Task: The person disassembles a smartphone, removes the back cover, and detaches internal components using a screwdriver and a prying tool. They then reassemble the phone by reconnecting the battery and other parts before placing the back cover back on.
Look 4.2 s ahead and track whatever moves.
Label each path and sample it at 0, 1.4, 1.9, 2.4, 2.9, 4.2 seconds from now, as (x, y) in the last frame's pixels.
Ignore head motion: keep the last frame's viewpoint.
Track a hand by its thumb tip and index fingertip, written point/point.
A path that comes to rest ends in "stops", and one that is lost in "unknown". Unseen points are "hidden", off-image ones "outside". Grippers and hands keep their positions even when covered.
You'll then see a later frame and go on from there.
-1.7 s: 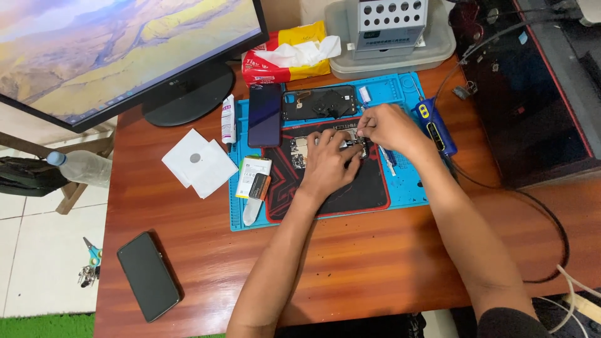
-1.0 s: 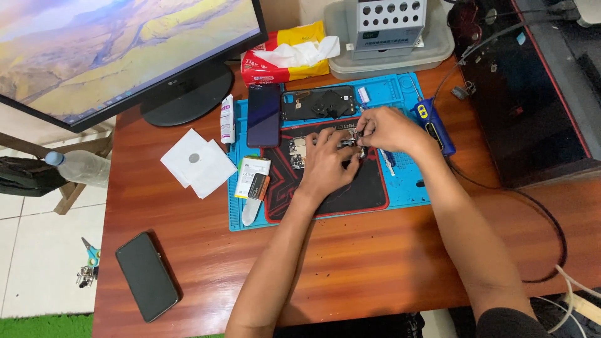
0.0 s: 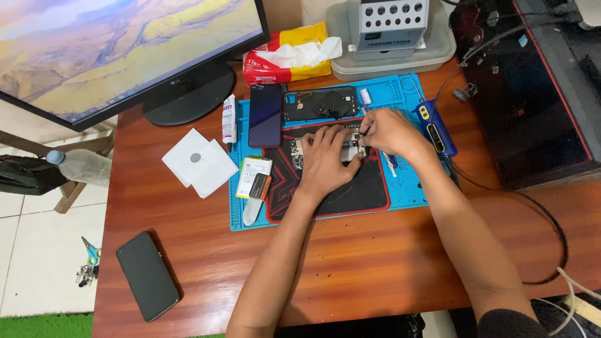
left hand: (359, 155)/(352, 131) (356, 153)/(355, 137) (358, 156)/(354, 136) (362, 162)/(360, 140) (355, 176)/(355, 138) (277, 125)/(274, 124)
right hand: (362, 144)/(363, 135) (363, 143)/(361, 133) (367, 142)/(363, 134) (368, 142)/(369, 128) (382, 127)/(382, 123) (383, 121)/(380, 116)

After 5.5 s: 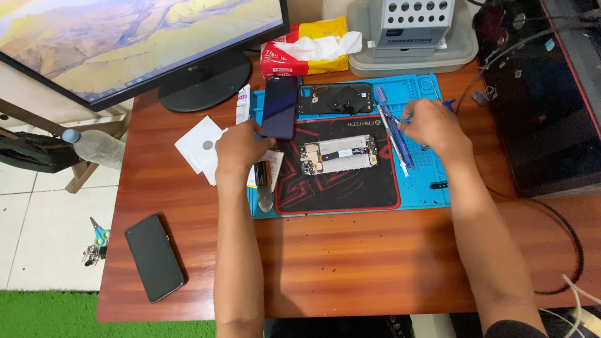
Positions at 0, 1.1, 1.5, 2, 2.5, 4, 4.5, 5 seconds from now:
silver precision screwdriver: (409, 132) (384, 107) (381, 116) (378, 118) (380, 118) (376, 117) (374, 118) (370, 116)
left hand: (271, 144)/(262, 137) (344, 118)/(343, 106) (343, 114)/(343, 107) (338, 113)/(341, 108) (342, 114)/(344, 108) (341, 114)/(343, 110) (337, 112)/(340, 109) (335, 112)/(338, 108)
right hand: (403, 129)/(405, 123) (397, 114)/(388, 106) (389, 122)/(379, 108) (386, 124)/(376, 109) (386, 124)/(376, 109) (383, 121)/(371, 109) (380, 121)/(370, 111) (379, 114)/(366, 111)

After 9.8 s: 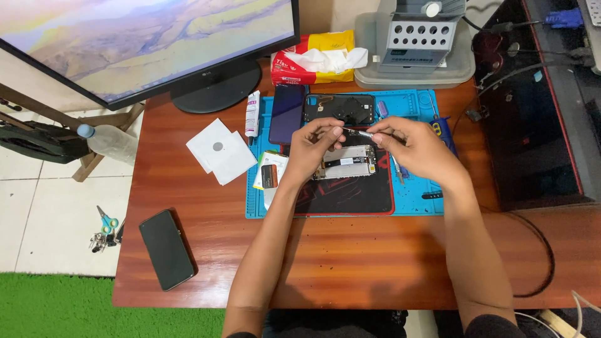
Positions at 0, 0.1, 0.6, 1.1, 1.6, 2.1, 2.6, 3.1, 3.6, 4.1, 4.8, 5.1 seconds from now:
silver precision screwdriver: (375, 136) (374, 136) (373, 136) (385, 131) (390, 110) (391, 126) (393, 130) (387, 130) (381, 132) (383, 130) (380, 132) (386, 117)
left hand: (339, 129)/(342, 122) (339, 128)/(342, 122) (341, 130)/(342, 124) (342, 132)/(344, 126) (356, 139)/(359, 136) (366, 160)/(368, 151) (365, 163)/(369, 155) (363, 162)/(368, 155) (363, 163)/(367, 157) (362, 165)/(368, 155) (361, 161)/(363, 151) (357, 159)/(359, 150)
right hand: (378, 135)/(369, 131) (379, 135)/(370, 130) (377, 135)/(369, 130) (386, 139)/(385, 128) (384, 108)/(422, 83) (392, 123)/(411, 106) (394, 127)/(413, 110) (388, 128)/(403, 110) (370, 134)/(386, 116) (375, 134)/(392, 115) (372, 136)/(383, 117) (377, 120)/(389, 95)

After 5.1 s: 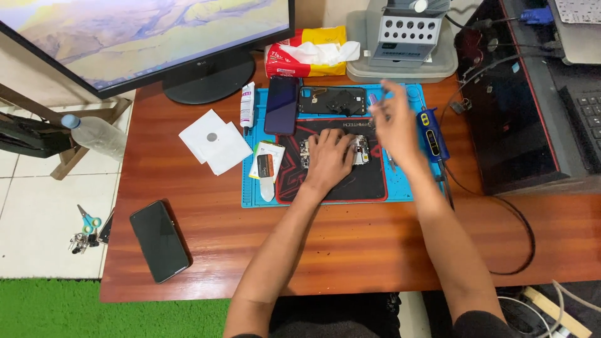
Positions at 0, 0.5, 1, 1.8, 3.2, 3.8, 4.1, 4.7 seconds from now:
opened smartphone chassis: (334, 152) (336, 152) (337, 141) (334, 134) (334, 140) stops
silver precision screwdriver: (380, 103) (396, 124) (392, 127) (400, 134) stops
left hand: (352, 147)/(354, 138) (355, 168)/(354, 135) (356, 153)/(342, 131) (353, 147)/(337, 115) (352, 149)/(348, 128) stops
right hand: (372, 108)/(384, 83) (387, 128)/(395, 116) (390, 130)/(393, 122) (343, 123)/(347, 113) (354, 122)/(352, 118) (357, 125)/(354, 119) (358, 126)/(354, 122) (360, 123)/(359, 120)

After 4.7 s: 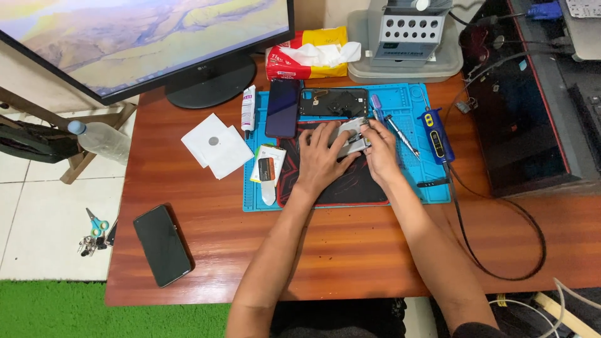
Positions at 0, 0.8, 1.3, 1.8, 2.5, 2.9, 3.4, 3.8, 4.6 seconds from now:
white and yellow phone battery: (268, 163) (268, 163) (268, 163) (267, 166) (267, 163) (251, 144) (367, 100) (363, 116) (346, 135)
left hand: (355, 149)/(349, 132) (319, 132)/(307, 117) (291, 164)/(284, 151) (330, 145)/(304, 115) (327, 145)/(311, 119) (330, 143)/(317, 119) (327, 135)/(311, 114) (341, 142)/(314, 114) (341, 142)/(316, 112)
right hand: (362, 126)/(361, 122) (365, 128)/(359, 124) (265, 162)/(256, 155) (279, 159)/(266, 158) (271, 162)/(272, 160) (260, 138)/(257, 135) (363, 114)/(371, 98) (362, 124)/(375, 113) (352, 141)/(357, 120)

